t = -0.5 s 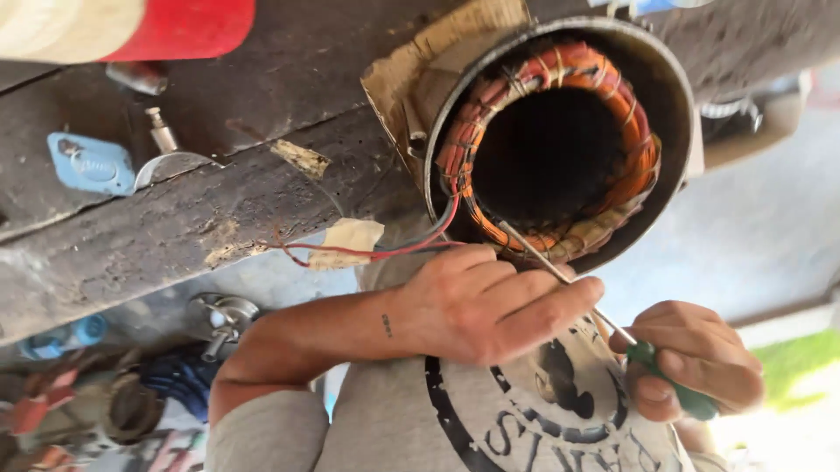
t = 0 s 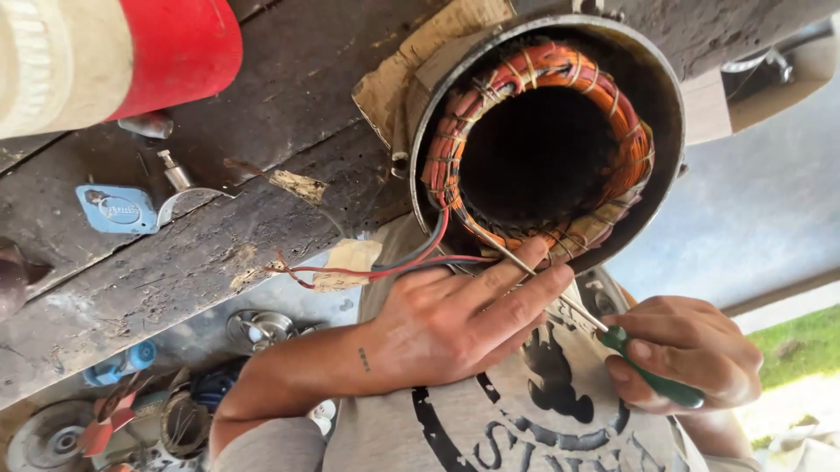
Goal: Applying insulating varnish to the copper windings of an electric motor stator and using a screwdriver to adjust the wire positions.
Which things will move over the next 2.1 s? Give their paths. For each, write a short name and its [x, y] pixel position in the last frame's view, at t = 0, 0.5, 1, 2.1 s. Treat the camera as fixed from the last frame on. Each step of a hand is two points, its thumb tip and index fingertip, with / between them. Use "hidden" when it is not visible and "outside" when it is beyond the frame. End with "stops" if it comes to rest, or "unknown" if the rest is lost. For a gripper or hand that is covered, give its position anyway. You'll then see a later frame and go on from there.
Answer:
left hand: [534, 313]/[567, 272] [530, 304]/[552, 266] stops
right hand: [613, 359]/[637, 347] [618, 357]/[642, 350] [611, 356]/[634, 351] [606, 369]/[628, 362]

